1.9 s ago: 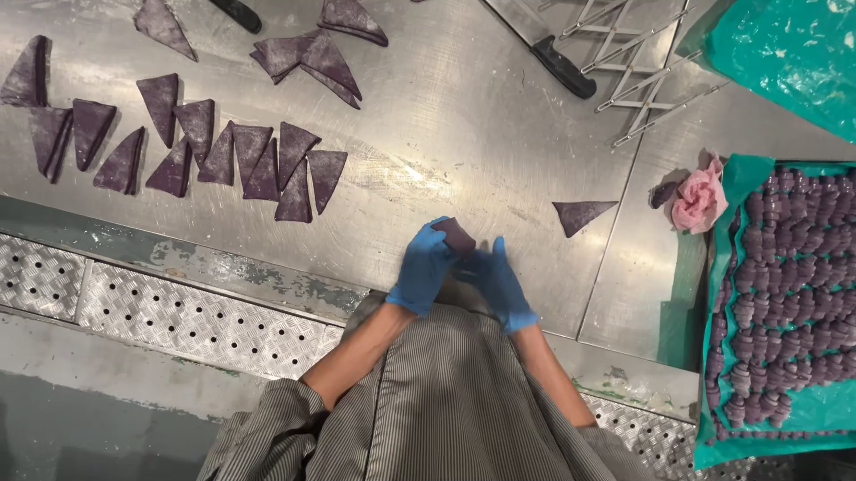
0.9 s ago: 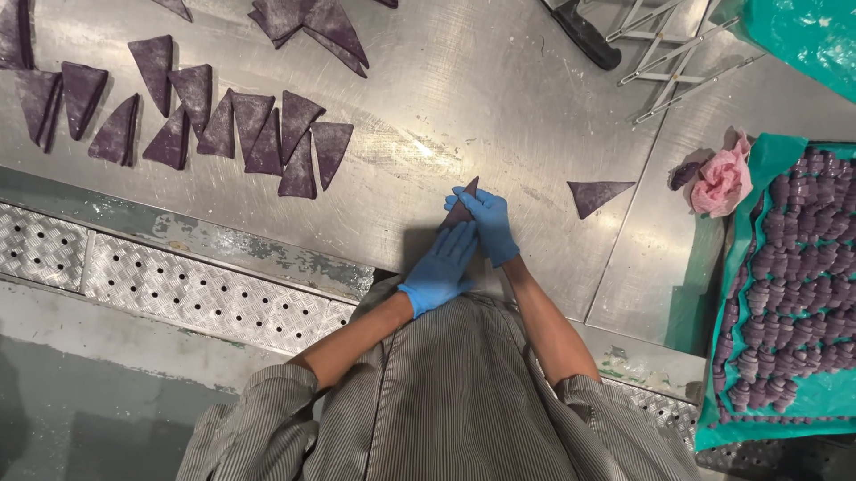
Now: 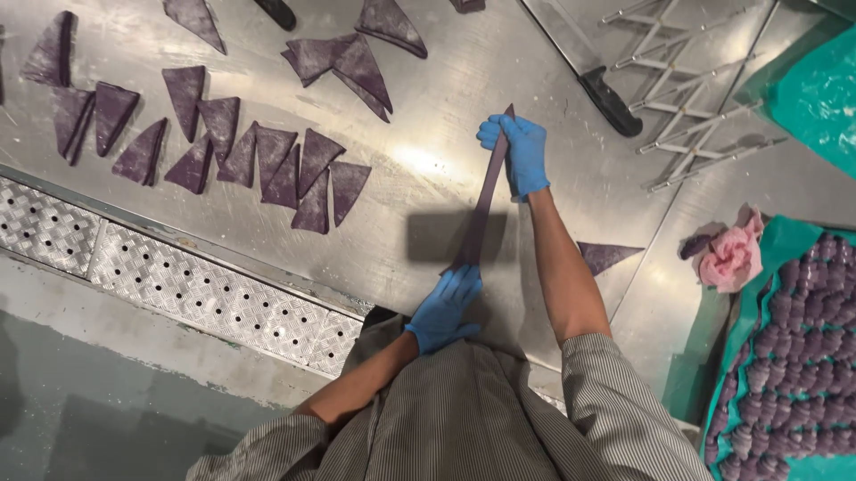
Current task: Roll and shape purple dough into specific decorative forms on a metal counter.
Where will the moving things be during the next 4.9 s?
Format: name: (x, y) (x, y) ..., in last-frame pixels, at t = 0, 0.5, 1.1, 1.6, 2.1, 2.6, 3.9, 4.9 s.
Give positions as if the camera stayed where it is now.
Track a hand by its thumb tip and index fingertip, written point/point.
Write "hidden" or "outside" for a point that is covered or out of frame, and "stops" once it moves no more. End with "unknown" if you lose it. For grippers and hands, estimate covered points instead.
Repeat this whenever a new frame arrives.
purple dough piece: (484, 203) (484, 187) (476, 222) (471, 238) (464, 237) (464, 235) (467, 228) (467, 223)
left hand: (481, 330)/(477, 278) (480, 328)/(475, 278) (481, 326)/(481, 279) (433, 276)/(441, 260) (432, 278)/(434, 270) (446, 268)/(440, 261) (452, 272)/(450, 256) (453, 263)/(454, 245)
right hand: (504, 119)/(492, 120) (517, 68)/(505, 70) (540, 112)/(527, 115) (486, 296)/(486, 280) (477, 287)/(474, 273) (470, 276)/(472, 269) (464, 272)/(473, 265) (462, 267)/(465, 261)

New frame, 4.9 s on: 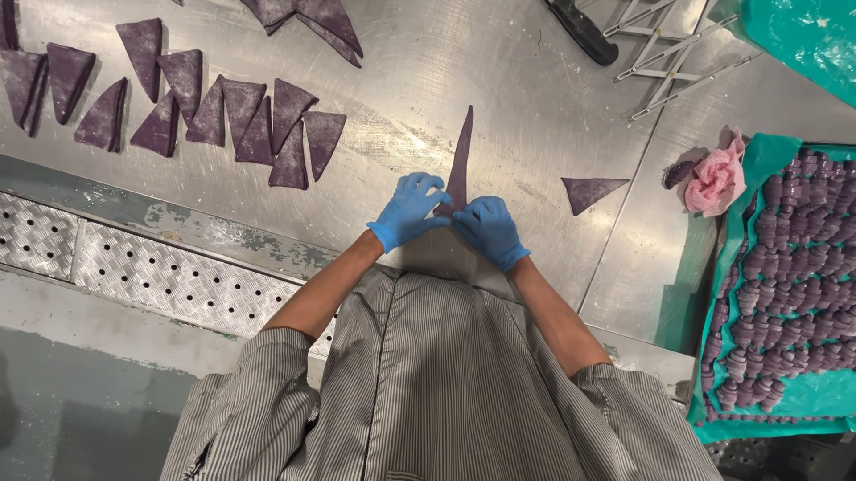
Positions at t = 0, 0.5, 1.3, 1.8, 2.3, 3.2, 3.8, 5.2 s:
purple dough piece: (457, 178) (460, 174) (461, 170) (461, 168) (458, 165) (462, 173) (489, 192) (544, 226)
left hand: (447, 221)/(446, 202) (447, 216)/(448, 205) (452, 209)/(452, 198) (453, 204)/(452, 193) (456, 199)/(454, 187) (464, 173)/(465, 165) (480, 196)/(495, 184) (534, 234)/(554, 217)
right hand: (455, 223)/(458, 216) (455, 216)/(458, 210) (458, 211)/(459, 197) (459, 208)/(460, 190) (458, 199)/(459, 184) (472, 183)/(491, 147) (503, 198)/(502, 156) (562, 227)/(575, 174)

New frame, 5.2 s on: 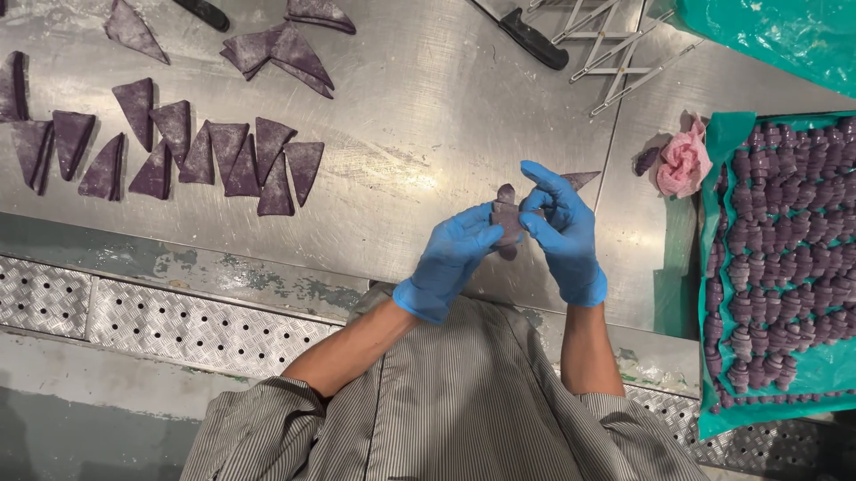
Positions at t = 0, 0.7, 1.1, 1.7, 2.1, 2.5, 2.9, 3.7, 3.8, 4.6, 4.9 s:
purple dough piece: (506, 222) (513, 227) (513, 225) (517, 222) (527, 226) (574, 242) (657, 286) (787, 381) (779, 379) (801, 375) (801, 375)
purple dough piece: (576, 180) (576, 180) (576, 180) (576, 180) (576, 180) (576, 180) (576, 180) (526, 168) (523, 169) (518, 225) (447, 233)
left hand: (494, 230)/(514, 212) (502, 233)/(520, 215) (501, 232)/(520, 209) (505, 235)/(521, 212) (511, 239)/(525, 212) (539, 245)/(554, 222) (615, 265)/(618, 234) (495, 179)/(497, 151) (493, 180)/(493, 158) (506, 235)/(503, 200) (451, 256)/(431, 224)
right hand: (523, 220)/(527, 169) (531, 224)/(537, 171) (534, 224)/(540, 172) (534, 220)/(544, 175) (541, 227)/(551, 182) (568, 247)/(585, 198) (616, 286)/(621, 262) (750, 375)/(762, 381) (743, 374)/(750, 376) (538, 229)/(500, 220) (458, 215)/(445, 212)

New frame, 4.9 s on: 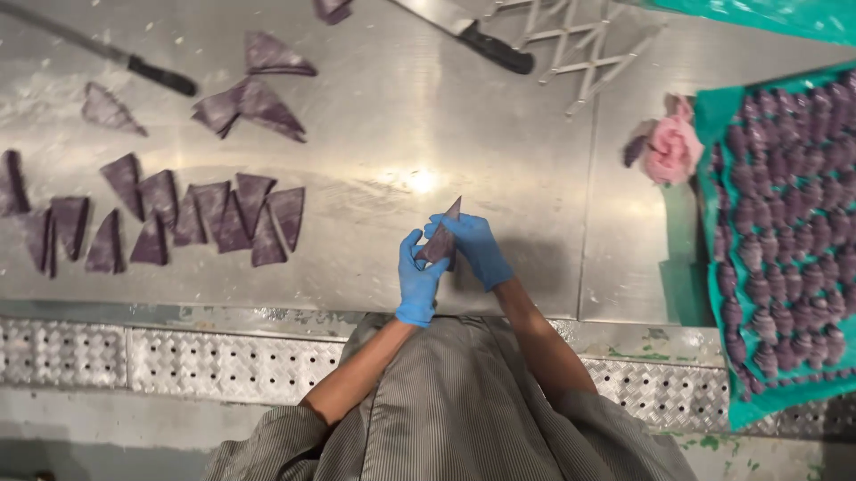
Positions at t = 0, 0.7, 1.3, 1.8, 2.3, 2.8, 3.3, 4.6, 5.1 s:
purple dough piece: (440, 238) (423, 222) (421, 189) (418, 158) (422, 184) (427, 202) (421, 208) (415, 203) (412, 198)
left hand: (449, 259)/(426, 230) (453, 294)/(438, 248) (458, 295)/(443, 248) (462, 288)/(445, 244) (460, 289)/(446, 239) (408, 254)/(410, 228) (404, 247)/(407, 240) (417, 250)/(409, 237) (417, 235)/(410, 227)
right hand: (449, 218)/(437, 216) (428, 218)/(420, 218) (425, 123)/(416, 130) (418, 58)/(409, 67) (429, 65)/(421, 67) (453, 261)/(451, 243) (447, 250)/(446, 242) (432, 246)/(433, 231) (425, 232)/(432, 216)

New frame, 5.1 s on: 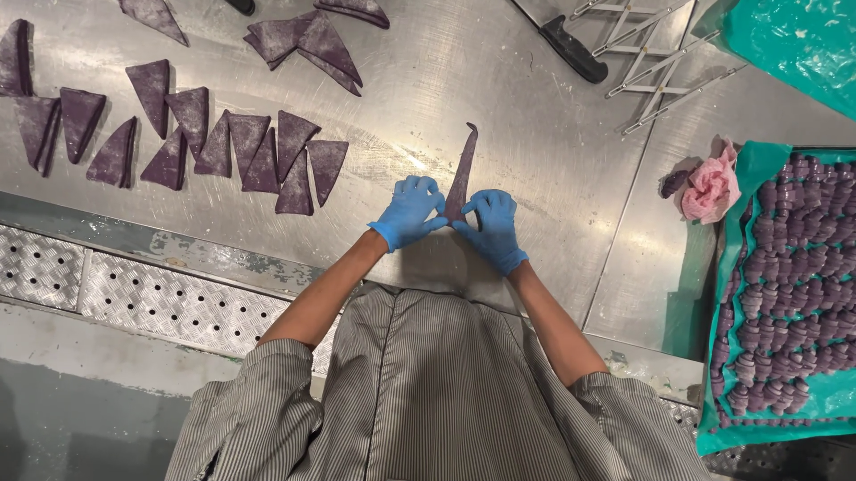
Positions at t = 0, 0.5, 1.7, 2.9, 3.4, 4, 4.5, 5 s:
purple dough piece: (457, 188) (456, 184) (456, 180) (471, 197) (499, 211) (525, 227) (537, 241) (545, 252)
left hand: (444, 226)/(438, 216) (446, 231)/(449, 216) (451, 214)/(449, 204) (463, 196)/(470, 190) (489, 220)/(503, 203) (518, 243)/(531, 219) (526, 248)/(538, 217) (541, 261)/(554, 237)
right hand: (455, 224)/(466, 210) (454, 228)/(455, 217) (454, 219)/(456, 203) (471, 210)/(491, 166) (512, 222)/(513, 172) (536, 240)/(543, 185) (550, 244)/(563, 192) (561, 252)/(575, 199)

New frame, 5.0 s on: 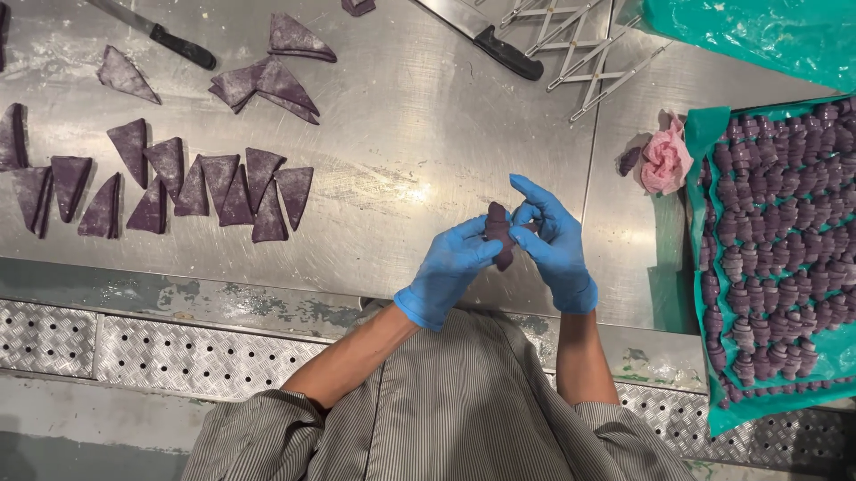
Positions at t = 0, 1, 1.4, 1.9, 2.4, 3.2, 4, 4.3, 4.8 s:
purple dough piece: (499, 235) (560, 256) (569, 253) (574, 253) (603, 263) (805, 380) hidden hidden hidden
left hand: (492, 243)/(507, 221) (555, 269)/(566, 240) (560, 265)/(566, 234) (560, 262)/(568, 238) (577, 256)/(594, 243) (524, 237)/(527, 242) (451, 237)/(454, 225) (342, 229)/(333, 208) (330, 212)/(322, 208)
right hand: (515, 233)/(518, 181) (577, 260)/(597, 213) (587, 262)/(605, 219) (591, 260)/(612, 219) (637, 270)/(628, 225) (790, 372)/(804, 377) (788, 347)/(767, 350) (564, 275)/(580, 255) (441, 245)/(442, 225)

